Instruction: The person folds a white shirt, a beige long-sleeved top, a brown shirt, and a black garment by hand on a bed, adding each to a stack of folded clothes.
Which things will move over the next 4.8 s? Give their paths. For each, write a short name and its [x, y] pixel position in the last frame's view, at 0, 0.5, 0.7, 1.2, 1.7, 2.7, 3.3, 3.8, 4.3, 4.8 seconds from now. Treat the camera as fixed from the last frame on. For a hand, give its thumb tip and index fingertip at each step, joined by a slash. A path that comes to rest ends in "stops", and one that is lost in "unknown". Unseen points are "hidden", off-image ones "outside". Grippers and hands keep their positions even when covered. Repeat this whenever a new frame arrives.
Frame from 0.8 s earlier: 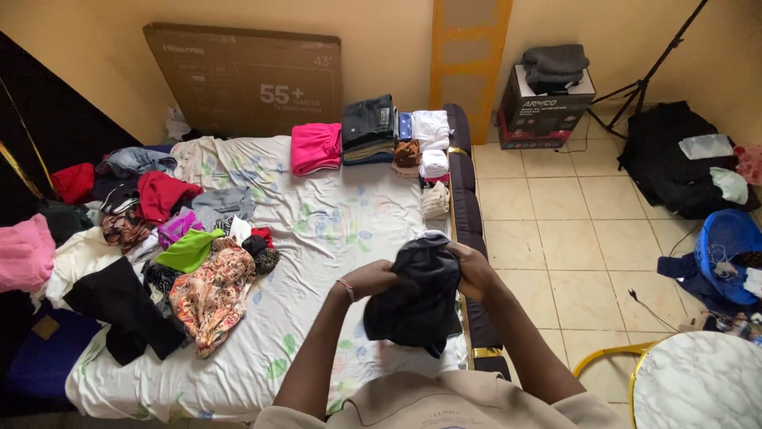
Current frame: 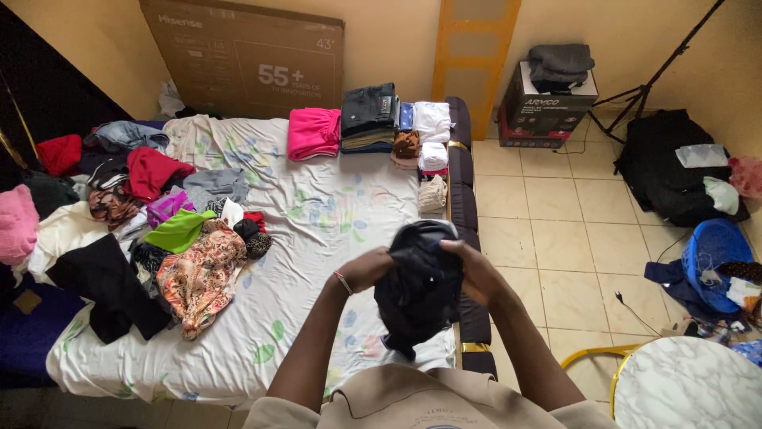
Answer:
black garment with blue and white trim: [419, 286] [418, 294] [416, 297] [428, 295] [420, 288] [407, 269] [380, 284] [453, 283] [407, 304] [397, 280]
left hand: [407, 266]/[410, 275] [415, 305]/[420, 292] [399, 272]/[414, 263] [401, 288]/[423, 284] [398, 242]/[408, 249] [360, 194]/[375, 199] [334, 213]/[331, 215] [432, 312]/[438, 310] [382, 239]/[394, 257] [385, 235]/[405, 244]
right hand: [445, 243]/[427, 248] [435, 240]/[425, 251] [415, 286]/[417, 276] [445, 251]/[428, 255] [452, 256]/[427, 251] [446, 254]/[449, 246] [421, 253]/[409, 251] [459, 203]/[442, 194] [470, 212]/[456, 217] [450, 238]/[439, 242]

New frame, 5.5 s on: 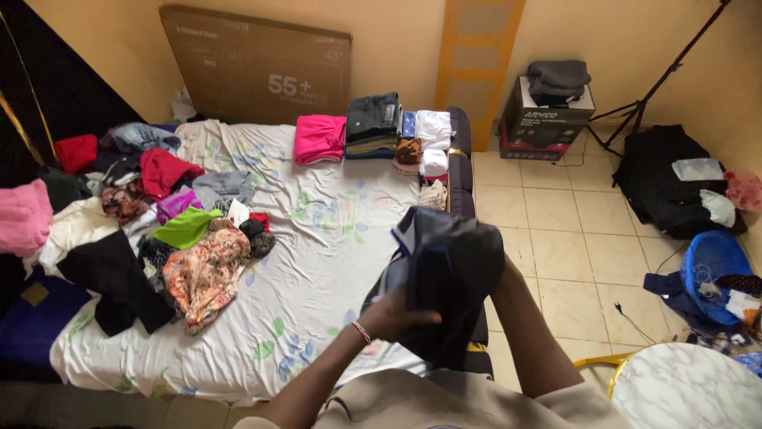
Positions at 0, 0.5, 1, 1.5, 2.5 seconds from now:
black garment with blue and white trim: [443, 280] [415, 301] [400, 249] [413, 241] [375, 259]
left hand: [434, 324]/[415, 281] [380, 231]/[394, 233] [365, 202]/[398, 199] [413, 233]/[426, 227] [263, 265]/[246, 248]
right hand: [442, 221]/[431, 213] [448, 210]/[443, 199] [458, 224]/[453, 220] [405, 267]/[403, 251] [569, 189]/[527, 195]

